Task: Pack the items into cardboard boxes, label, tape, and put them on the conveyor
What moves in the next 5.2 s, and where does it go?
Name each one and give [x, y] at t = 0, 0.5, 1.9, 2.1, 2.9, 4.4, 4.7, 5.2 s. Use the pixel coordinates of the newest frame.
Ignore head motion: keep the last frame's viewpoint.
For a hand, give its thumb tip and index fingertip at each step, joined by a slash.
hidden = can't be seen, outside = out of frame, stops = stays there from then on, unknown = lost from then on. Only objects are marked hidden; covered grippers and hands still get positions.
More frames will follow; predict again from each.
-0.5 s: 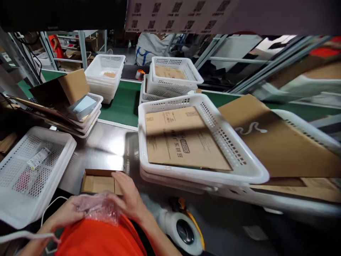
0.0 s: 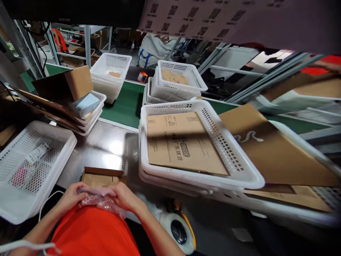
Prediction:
small brown cardboard box: [102, 178] [102, 178] [98, 177] [97, 180] [97, 185] [105, 193] [103, 192] [90, 191]
bubble-wrapped item: [100, 198] [96, 184] [106, 183] [102, 186] [102, 186] hidden hidden hidden
yellow tape dispenser with tape roll: [178, 228] [178, 228] [178, 228] [178, 228] [178, 228] [167, 229] [125, 201] [114, 194]
left hand: [90, 194]/[89, 193] [90, 174]/[93, 182] [102, 191]/[101, 193] [96, 190]/[100, 193] [95, 199]/[98, 189] [96, 195]/[101, 186] [96, 196]/[102, 186] [92, 184]/[98, 185]
right hand: [110, 195]/[102, 195] [104, 190]/[97, 181] [104, 188]/[113, 179] [103, 194]/[110, 178] [113, 199]/[111, 188] [175, 226]/[171, 220] [135, 211]/[127, 195] [127, 199]/[116, 190]

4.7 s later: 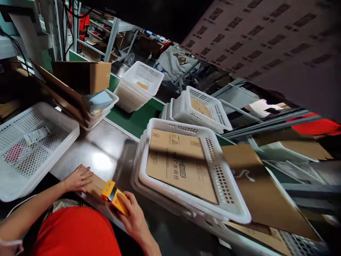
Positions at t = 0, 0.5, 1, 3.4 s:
small brown cardboard box: [96, 188] [89, 186] hidden [91, 178]
yellow tape dispenser with tape roll: [116, 202] [107, 193] [108, 193] hidden
left hand: [85, 190]/[93, 182] [85, 178]/[90, 180] unknown
right hand: [122, 213]/[117, 196] [115, 199]/[106, 189] [116, 201]/[107, 189] unknown

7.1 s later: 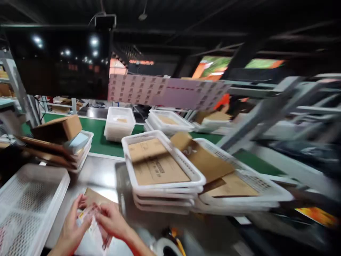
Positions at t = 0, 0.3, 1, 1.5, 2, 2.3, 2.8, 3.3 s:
white shipping label: [92, 226] [99, 245] [95, 234] [104, 231] [114, 227] [104, 215] [103, 219] [101, 225]
left hand: [90, 213]/[89, 202] [94, 213]/[94, 213] [97, 210]/[97, 214] [100, 219]/[95, 217] unknown

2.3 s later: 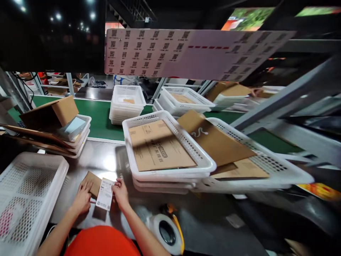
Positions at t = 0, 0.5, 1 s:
white shipping label: [105, 194] [104, 196] [102, 201]
left hand: [89, 204]/[92, 202] [90, 213]/[96, 207] [90, 214]/[96, 208]
right hand: [113, 186]/[115, 181] [111, 188]/[109, 181] [103, 195]/[100, 186]

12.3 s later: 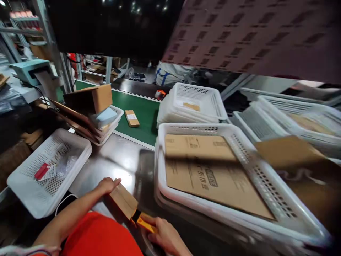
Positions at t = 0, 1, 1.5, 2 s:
small brown cardboard box: [123, 202] [112, 195] [106, 190] [106, 190]
small red product box: [42, 171] [42, 171] [72, 174] [100, 190]
clear bubble wrap bag: [65, 162] [59, 164] [66, 160] [65, 172]
left hand: [120, 181]/[114, 185] [68, 165]/[73, 163] [66, 172]/[67, 163] [69, 160]/[72, 159]

